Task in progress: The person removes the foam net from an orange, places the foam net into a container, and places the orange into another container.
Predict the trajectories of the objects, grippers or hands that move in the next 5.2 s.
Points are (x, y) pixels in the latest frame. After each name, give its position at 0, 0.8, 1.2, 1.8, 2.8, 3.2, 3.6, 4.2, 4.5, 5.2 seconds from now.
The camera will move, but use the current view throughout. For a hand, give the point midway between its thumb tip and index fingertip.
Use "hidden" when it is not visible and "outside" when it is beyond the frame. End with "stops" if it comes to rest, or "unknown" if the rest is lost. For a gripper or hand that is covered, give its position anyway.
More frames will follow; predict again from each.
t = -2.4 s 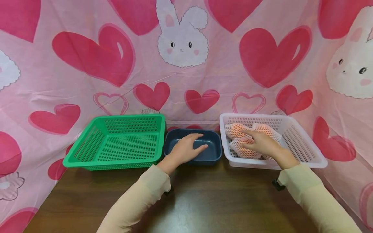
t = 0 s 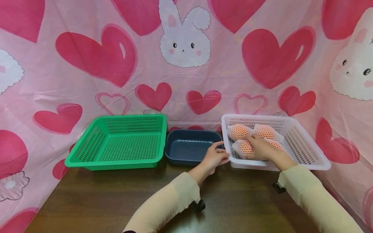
orange: (245, 148) (245, 145) (243, 142) (240, 141) (219, 155) (209, 163) (202, 169) (193, 175) (192, 178) (194, 179)
white foam net: (243, 148) (243, 145) (242, 143) (238, 142) (217, 156) (206, 165) (199, 171) (192, 177) (190, 179) (193, 180)
left hand: (229, 149) (229, 151) (226, 151) (221, 150) (205, 165) (197, 173) (191, 178) (187, 179) (185, 176) (189, 175)
right hand: (244, 149) (243, 146) (242, 143) (237, 141) (215, 155) (205, 164) (197, 170) (191, 178) (189, 178) (193, 172)

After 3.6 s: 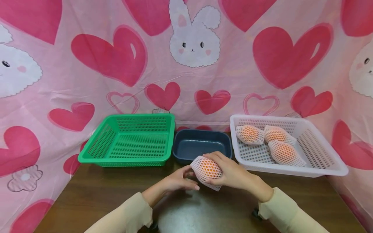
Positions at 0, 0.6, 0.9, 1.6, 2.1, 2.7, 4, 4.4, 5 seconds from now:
orange: (209, 170) (200, 176) (199, 178) (201, 180) (202, 182) (202, 184) (204, 187) (201, 187) (198, 186)
white foam net: (206, 172) (199, 177) (197, 179) (200, 180) (201, 182) (202, 185) (203, 186) (201, 185) (198, 183)
right hand: (204, 170) (198, 178) (196, 179) (200, 172) (203, 173) (204, 175) (205, 181) (204, 178) (204, 184)

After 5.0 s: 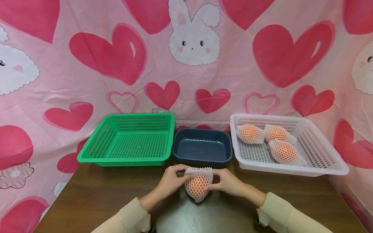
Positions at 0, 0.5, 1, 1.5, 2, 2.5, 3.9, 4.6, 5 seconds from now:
white foam net: (198, 183) (198, 185) (197, 184) (198, 184) (195, 178) (194, 179) (194, 173) (195, 157) (192, 151)
left hand: (194, 175) (198, 181) (198, 180) (195, 177) (196, 174) (195, 179) (196, 184) stops
right hand: (204, 184) (204, 185) (204, 180) (203, 180) (200, 176) (200, 180) (199, 173) (198, 156) (196, 147)

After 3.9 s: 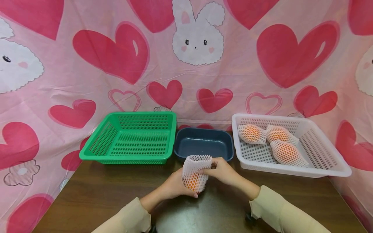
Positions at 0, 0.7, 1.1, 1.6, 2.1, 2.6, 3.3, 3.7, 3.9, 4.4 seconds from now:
white foam net: (196, 172) (196, 156) (192, 150) (192, 142) (192, 140) (189, 143) (192, 146) stops
right hand: (200, 172) (200, 155) (197, 146) (198, 140) (197, 139) (194, 142) (200, 144) (199, 148) (200, 147) (201, 142)

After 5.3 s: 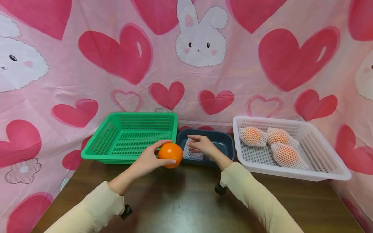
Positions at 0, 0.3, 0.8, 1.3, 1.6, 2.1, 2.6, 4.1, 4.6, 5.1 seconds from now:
orange: (170, 155) (159, 146) (144, 139) (129, 136) (121, 136) (117, 142) (116, 146) stops
left hand: (173, 151) (161, 141) (145, 135) (130, 131) (122, 132) (119, 141) (117, 147) (129, 133) (142, 133) (158, 137)
right hand: (187, 141) (180, 142) (172, 144) (173, 144) (173, 144) (173, 144) (173, 144) (174, 145) (178, 150) (193, 150)

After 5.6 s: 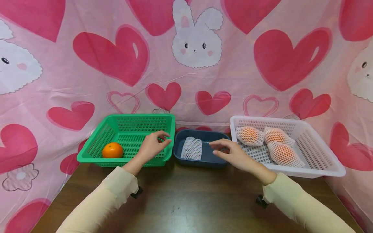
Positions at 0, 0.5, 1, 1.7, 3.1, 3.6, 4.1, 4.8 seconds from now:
orange wrapped in foam net: (283, 154) (283, 154) (283, 154) (283, 154) hidden hidden (282, 152) (278, 146)
left hand: (170, 140) (187, 141) (205, 146) (226, 149) (237, 150) stops
right hand: (212, 150) (238, 146) (258, 147) (281, 143) unknown

